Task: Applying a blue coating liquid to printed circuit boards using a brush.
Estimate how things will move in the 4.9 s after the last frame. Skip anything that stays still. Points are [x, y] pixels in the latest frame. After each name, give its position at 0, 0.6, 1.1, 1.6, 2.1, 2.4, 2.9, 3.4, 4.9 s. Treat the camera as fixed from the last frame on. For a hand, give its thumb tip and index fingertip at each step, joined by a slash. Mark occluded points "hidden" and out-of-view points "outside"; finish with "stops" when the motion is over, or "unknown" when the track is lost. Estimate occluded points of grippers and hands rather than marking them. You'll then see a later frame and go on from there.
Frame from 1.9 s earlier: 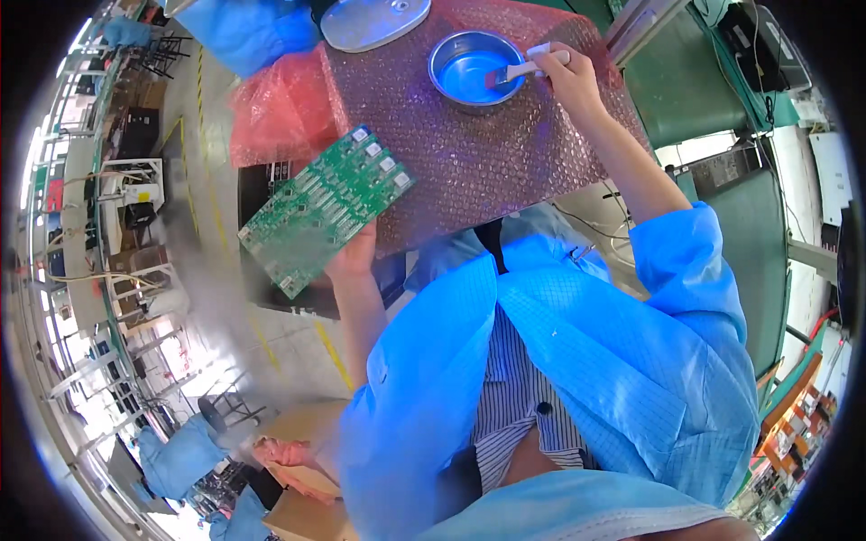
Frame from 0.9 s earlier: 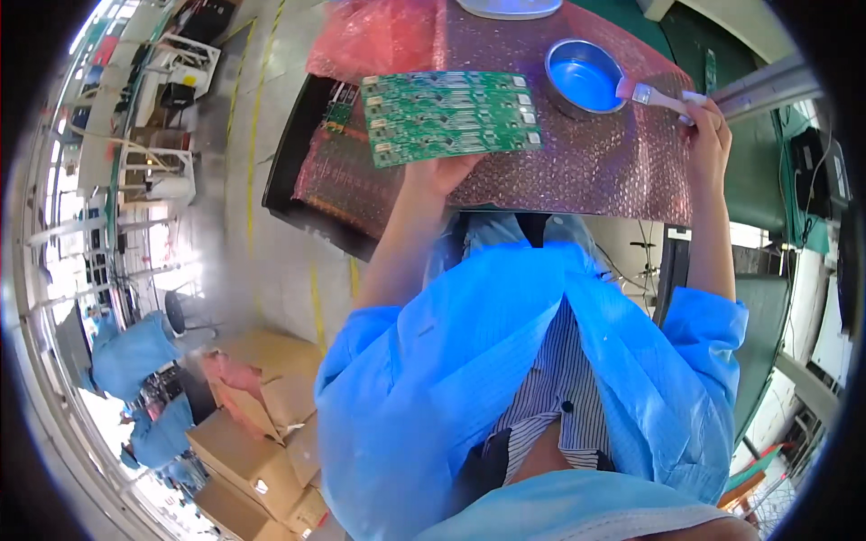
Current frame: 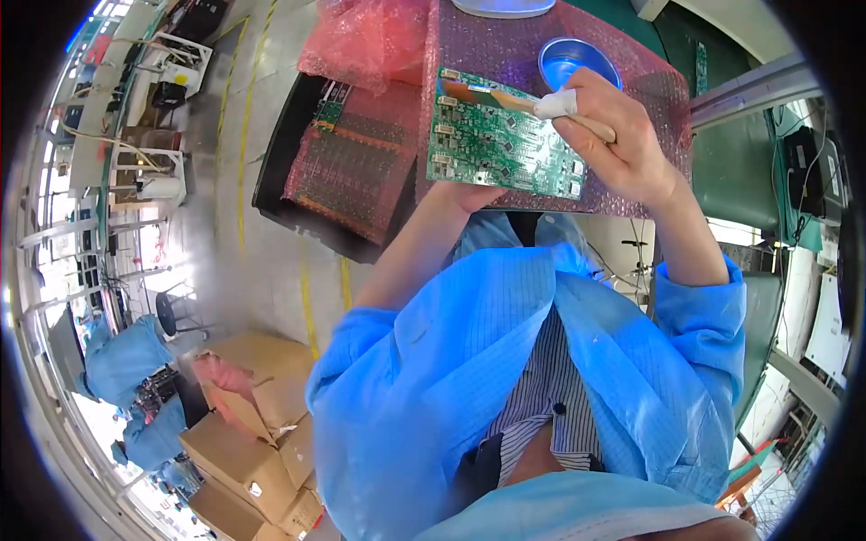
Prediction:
green circuit board panel: [503, 138] [504, 141] [504, 136] [502, 146] [492, 139] [483, 131] [471, 128] [474, 133] [381, 102]
wooden-handled flat brush: [521, 104] [528, 114] [560, 104] [588, 99] [591, 106] [578, 105] [539, 117] [534, 91] [610, 67]
left hand: [502, 120]/[532, 118] [505, 139]/[525, 128] [483, 132]/[515, 128] [479, 121]/[515, 117] [467, 125]/[500, 118] [461, 123]/[489, 116] [450, 121]/[478, 112] [446, 128]/[464, 117] [354, 99]/[386, 81]
right hand: [564, 123]/[549, 107] [577, 132]/[557, 117] [595, 108]/[578, 92] [617, 107]/[601, 98] [615, 111]/[598, 101] [601, 113]/[585, 101] [576, 115]/[559, 106] [581, 85]/[565, 77] [651, 75]/[643, 68]

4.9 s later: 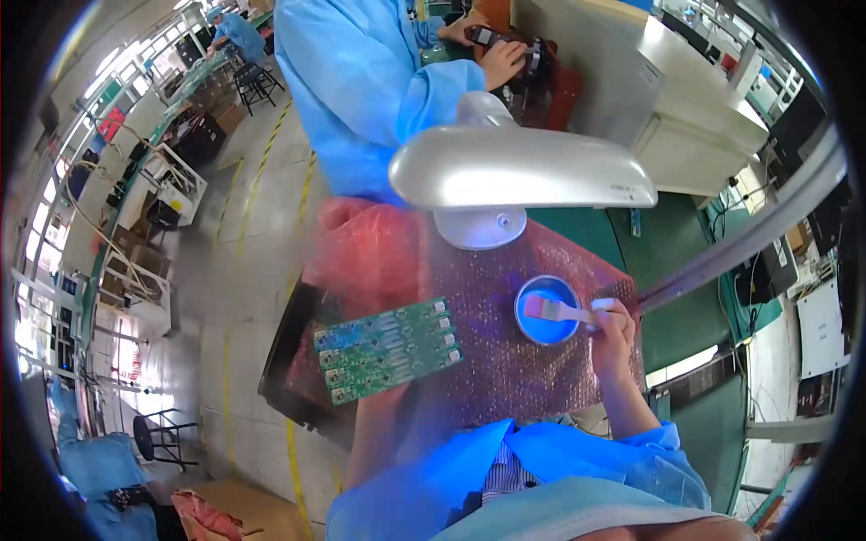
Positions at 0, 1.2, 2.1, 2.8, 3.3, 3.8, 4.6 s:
green circuit board panel: [388, 350] [413, 323] [440, 353] [435, 381] [452, 379] [478, 369] [482, 378]
wooden-handled flat brush: [568, 314] [520, 311] [485, 339] [576, 309] [597, 311] [593, 318] [498, 393]
left hand: [366, 347]/[391, 331] [399, 317]/[423, 300] [423, 349]/[447, 337] [414, 379]/[439, 370] [436, 372]/[459, 366] [457, 368]/[485, 356] [472, 374]/[499, 364]
right hand: [600, 313]/[594, 307] [560, 313]/[553, 305] [502, 336]/[490, 328] [595, 303]/[589, 299] [616, 305]/[613, 300] [621, 321]/[617, 308] [527, 399]/[517, 390]

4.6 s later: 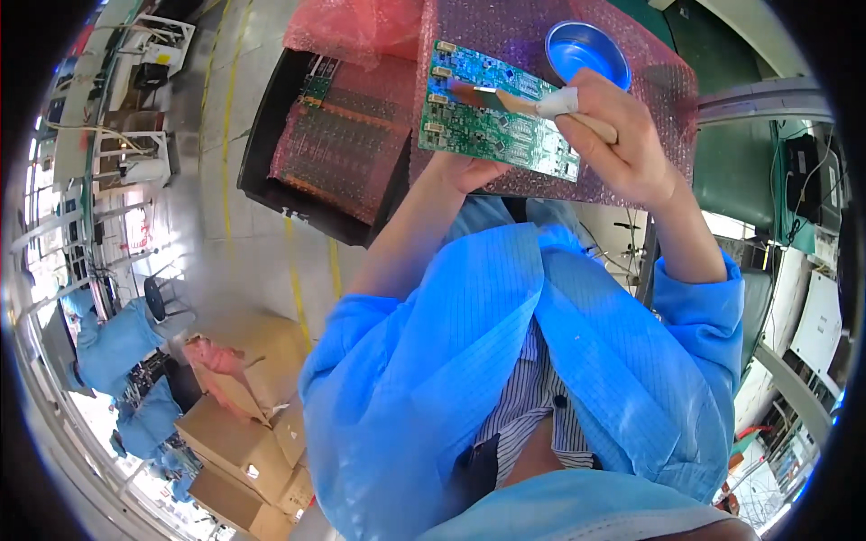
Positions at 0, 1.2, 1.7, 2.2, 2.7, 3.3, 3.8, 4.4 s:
green circuit board panel: [499, 115] [497, 110] [473, 104] [457, 126] [473, 123] [491, 120] [486, 116] [484, 116]
wooden-handled flat brush: [525, 105] [554, 89] [574, 104] [631, 84] [640, 85] [604, 87] [494, 139] [501, 137]
left hand: [485, 104]/[525, 101] [476, 99]/[511, 97] [457, 97]/[491, 94] [435, 117]/[466, 113] unknown
right hand: [569, 124]/[554, 106] [602, 92]/[581, 82] [597, 102]/[577, 92] [655, 81]/[648, 73] [662, 85]/[656, 80] [650, 105]/[638, 84] [537, 155]/[525, 137] [549, 145]/[529, 132]

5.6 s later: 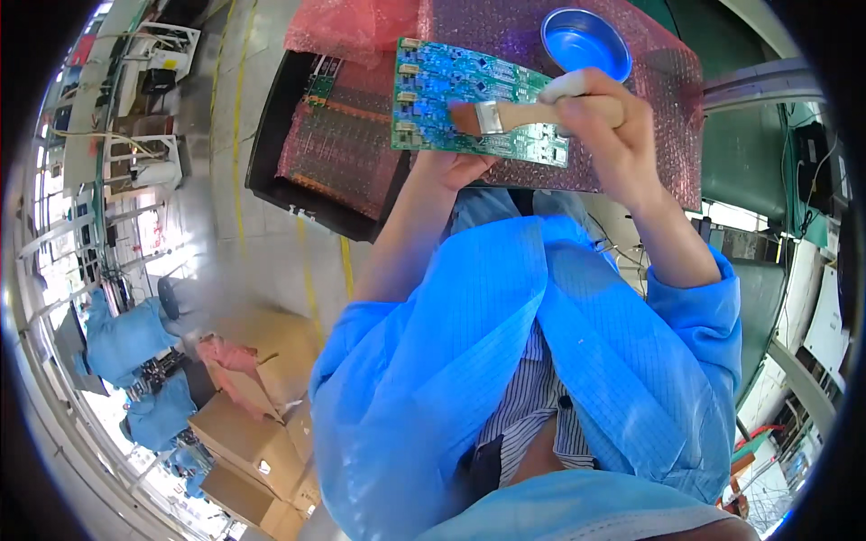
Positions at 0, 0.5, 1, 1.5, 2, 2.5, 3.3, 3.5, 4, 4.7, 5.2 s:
green circuit board panel: [479, 103] [455, 117] [464, 118] [480, 110] [479, 97] [475, 99] [465, 99] [479, 39] outside outside outside
wooden-handled flat brush: [530, 115] [614, 62] [632, 70] [673, 73] [481, 140] [497, 144] [558, 99] [555, 41] outside outside outside
left hand: [455, 98]/[489, 95] [430, 109]/[465, 98] [440, 109]/[470, 106] [455, 100]/[491, 97] [474, 100]/[507, 98] [467, 98]/[502, 96] [451, 92]/[483, 83] [463, 30]/[500, 27] outside outside outside
right hand: [576, 95]/[558, 88] [634, 67]/[622, 61] [650, 64]/[645, 61] [700, 77]/[693, 68] [533, 164]/[515, 142] [545, 180]/[524, 156] [583, 107]/[567, 93] [615, 50]/[594, 34] outside outside outside

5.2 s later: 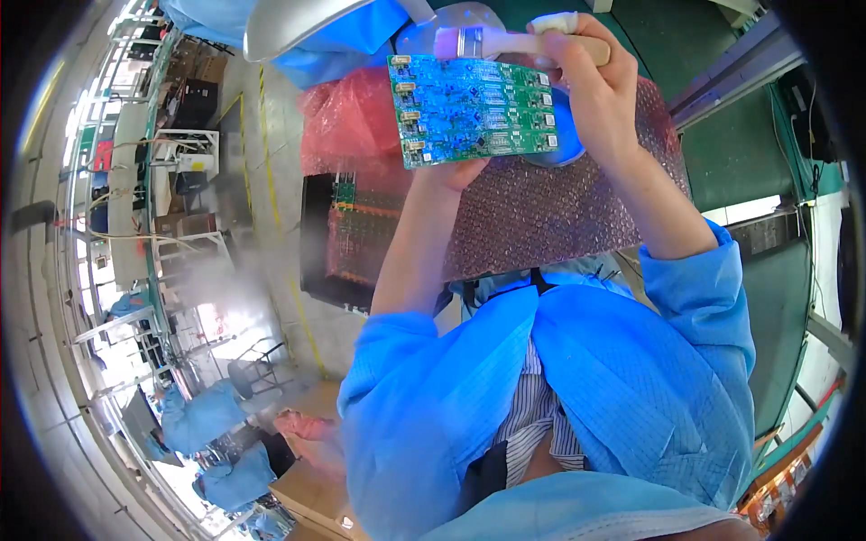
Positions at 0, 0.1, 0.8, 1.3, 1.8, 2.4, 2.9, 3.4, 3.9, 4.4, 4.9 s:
green circuit board panel: [472, 110] [474, 107] [459, 111] [443, 113] [431, 117] [445, 132] [430, 138] [425, 139] [389, 138] [389, 125] [385, 139]
wooden-handled flat brush: [514, 45] [504, 44] [486, 110] [503, 137] [518, 130] [491, 95] [526, 86] [485, 105] [515, 108] [468, 165] [509, 125]
left hand: [456, 99]/[481, 86] [458, 97]/[484, 86] [451, 101]/[477, 87] [428, 104]/[458, 93] [414, 107]/[440, 93] [417, 116]/[450, 96] [409, 118]/[435, 104] [398, 122]/[425, 103] [370, 123]/[392, 100] [370, 122]/[389, 99] [367, 129]/[390, 102]
right hand: [547, 42]/[530, 34] [550, 41]/[534, 34] [528, 100]/[505, 96] [549, 115]/[531, 107] [559, 116]/[539, 104] [544, 85]/[524, 75] [538, 79]/[524, 74] [532, 87]/[514, 77] [527, 105]/[512, 92] [516, 138]/[494, 132] [525, 125]/[506, 117]

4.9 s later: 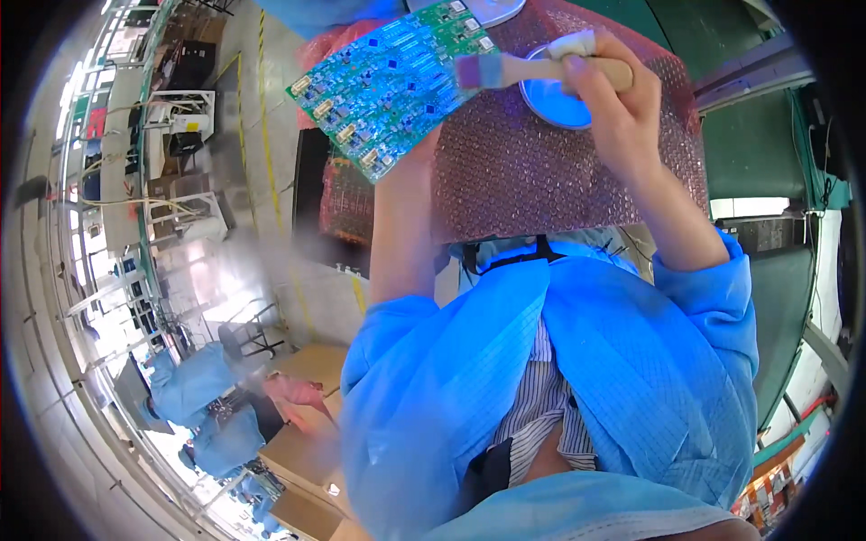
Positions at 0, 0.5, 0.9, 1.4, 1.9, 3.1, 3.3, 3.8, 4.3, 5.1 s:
green circuit board panel: [390, 85] [408, 98] [409, 112] [409, 114] [391, 106] [395, 105] [406, 106] [420, 114] [390, 105] [367, 113]
wooden-handled flat brush: [537, 70] [526, 45] [537, 25] [460, 69] [505, 71] [472, 79] [461, 107] [501, 22] [489, 78] [512, 88]
left hand: [371, 73]/[398, 47] [372, 72]/[404, 40] [380, 95]/[407, 69] [373, 93]/[405, 67] [370, 97]/[396, 70] [381, 97]/[400, 70] [379, 99]/[400, 68] [384, 90]/[414, 63] [363, 86]/[388, 63] [350, 99]/[375, 68]
right hand: [556, 72]/[534, 62] [555, 44]/[536, 36] [560, 28]/[546, 22] [510, 54]/[488, 43] [521, 78]/[501, 66] [508, 77]/[487, 64] [515, 81]/[493, 69] [520, 27]/[506, 26] [530, 58]/[513, 45] [540, 82]/[524, 73]

